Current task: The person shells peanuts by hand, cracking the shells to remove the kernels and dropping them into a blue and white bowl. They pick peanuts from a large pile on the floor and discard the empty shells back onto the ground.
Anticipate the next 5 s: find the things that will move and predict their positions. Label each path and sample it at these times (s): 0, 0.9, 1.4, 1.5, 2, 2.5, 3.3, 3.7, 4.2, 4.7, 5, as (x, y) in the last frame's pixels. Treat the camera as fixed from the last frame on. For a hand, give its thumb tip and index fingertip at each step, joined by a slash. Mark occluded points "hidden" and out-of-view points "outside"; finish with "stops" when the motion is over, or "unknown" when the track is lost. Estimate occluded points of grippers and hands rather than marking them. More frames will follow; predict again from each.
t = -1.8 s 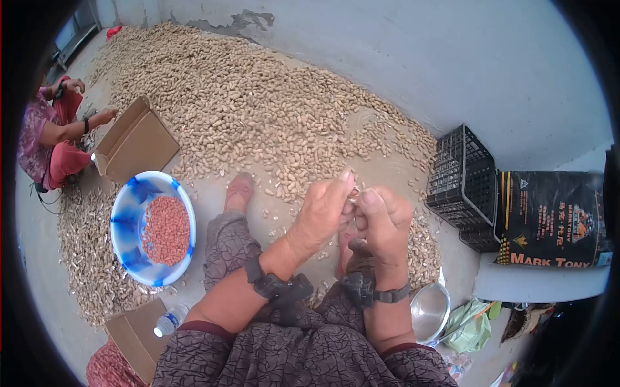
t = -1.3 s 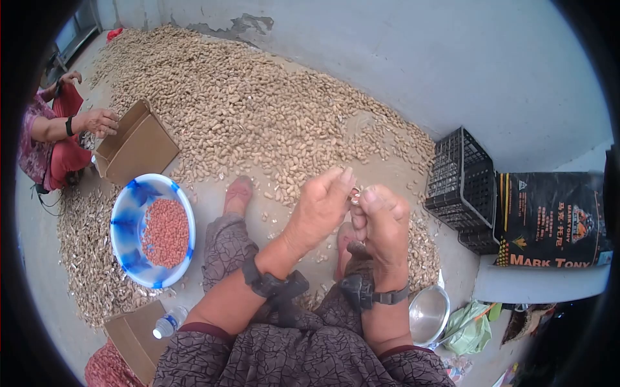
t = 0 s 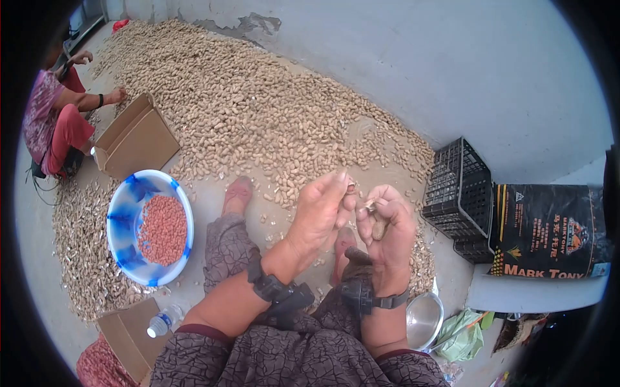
peanut pod: (370, 206) (367, 200) (369, 199) (369, 197) (367, 195) (356, 193) (369, 194) (370, 187) (374, 191) (367, 193) (364, 195)
left hand: (343, 172)/(353, 187) (363, 193)/(363, 197) (353, 176)/(366, 189) (357, 181)/(368, 194) (352, 180)/(364, 192) (346, 176)/(363, 188) (359, 192)/(375, 188) (357, 188)/(370, 184) (362, 191)/(370, 189) (357, 189)/(367, 200) (351, 190)/(365, 194)
right hand: (382, 199)/(373, 197) (373, 202)/(367, 205) (378, 200)/(373, 204) (376, 199)/(372, 201) (372, 200)/(368, 198) (366, 204)/(363, 197) (377, 198)/(375, 199) (378, 198)/(374, 191) (376, 200)/(377, 194) (377, 201)/(377, 191) (372, 200)/(372, 191)

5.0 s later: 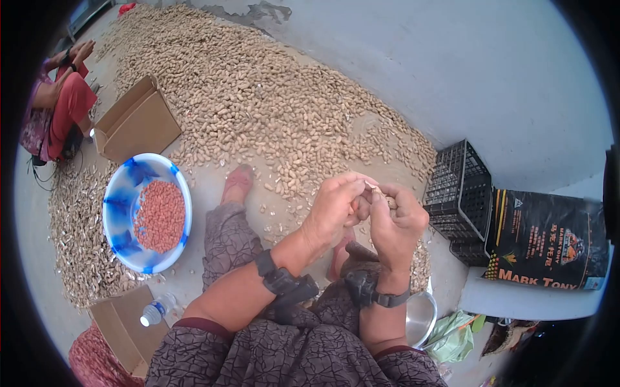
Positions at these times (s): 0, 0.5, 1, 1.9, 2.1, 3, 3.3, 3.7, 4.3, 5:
peanut pod: (374, 190) (388, 186) (386, 191) (388, 193) (376, 193) hidden hidden hidden hidden hidden
peanut pod: hidden hidden hidden hidden hidden hidden hidden (373, 190) (381, 192) (389, 202)
left hand: (361, 184)/(374, 189) (377, 193)/(385, 183) (376, 190)/(381, 188) (358, 177)/(364, 193) (356, 172)/(368, 191) (368, 184)/(375, 191) (385, 217)/(389, 214) (368, 184)/(368, 184) (371, 189)/(374, 188) (377, 200)/(380, 205)
right hand: (382, 195)/(382, 187) (396, 192)/(387, 193) (384, 189)/(382, 201) (380, 197)/(379, 196) (366, 197)/(371, 197) (401, 179)/(372, 191) (415, 178)/(378, 186) (389, 192)/(381, 187) (391, 195)/(391, 187) (380, 203)/(389, 207)

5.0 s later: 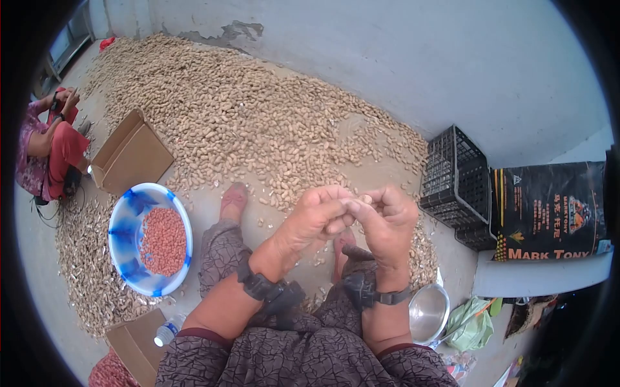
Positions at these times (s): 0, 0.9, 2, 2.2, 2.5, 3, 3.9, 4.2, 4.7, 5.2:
peanut pod: (363, 199) (353, 192) (348, 193) (353, 192) (371, 189) (357, 184) (360, 197) (364, 195) (355, 197) (343, 198)
left hand: (351, 199)/(356, 203) (344, 187)/(351, 196) (344, 177)/(340, 192) (338, 182)/(339, 197) (332, 179)/(344, 187) (349, 193)/(353, 188) (352, 194)/(350, 204) (353, 189)/(352, 204) (345, 182)/(352, 204) (339, 182)/(350, 198)
right hand: (354, 201)/(363, 204) (351, 199)/(357, 198) (346, 206)/(350, 202) (352, 200)/(356, 192) (373, 194)/(362, 183) (361, 193)/(358, 183) (370, 196)/(365, 195) (368, 193)/(365, 192) (365, 197)/(363, 195) (350, 206)/(346, 199)

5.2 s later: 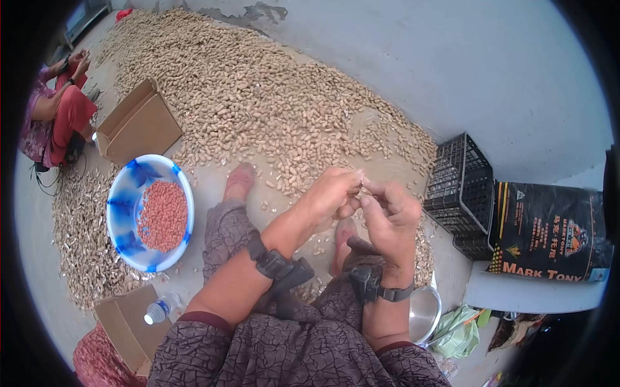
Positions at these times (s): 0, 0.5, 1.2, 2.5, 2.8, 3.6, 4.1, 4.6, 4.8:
peanut pod: (362, 189) (376, 192) (367, 173) (366, 185) (357, 180) (373, 178) (374, 179) (384, 190) (369, 193)
left hand: (359, 172)/(367, 190) (369, 183)/(372, 196) (358, 168)/(371, 170) (359, 180)/(358, 191) (348, 170)/(353, 185) (365, 173)/(369, 177) (363, 178)/(363, 185) (352, 164)/(364, 179) (346, 156)/(361, 168)
right hand: (369, 197)/(366, 189) (390, 189)/(385, 189) (372, 187)/(374, 176) (369, 189)/(374, 193) (366, 196)/(365, 195) (379, 184)/(373, 183) (376, 180)/(375, 183) (381, 191)/(378, 192) (382, 190)/(374, 181)

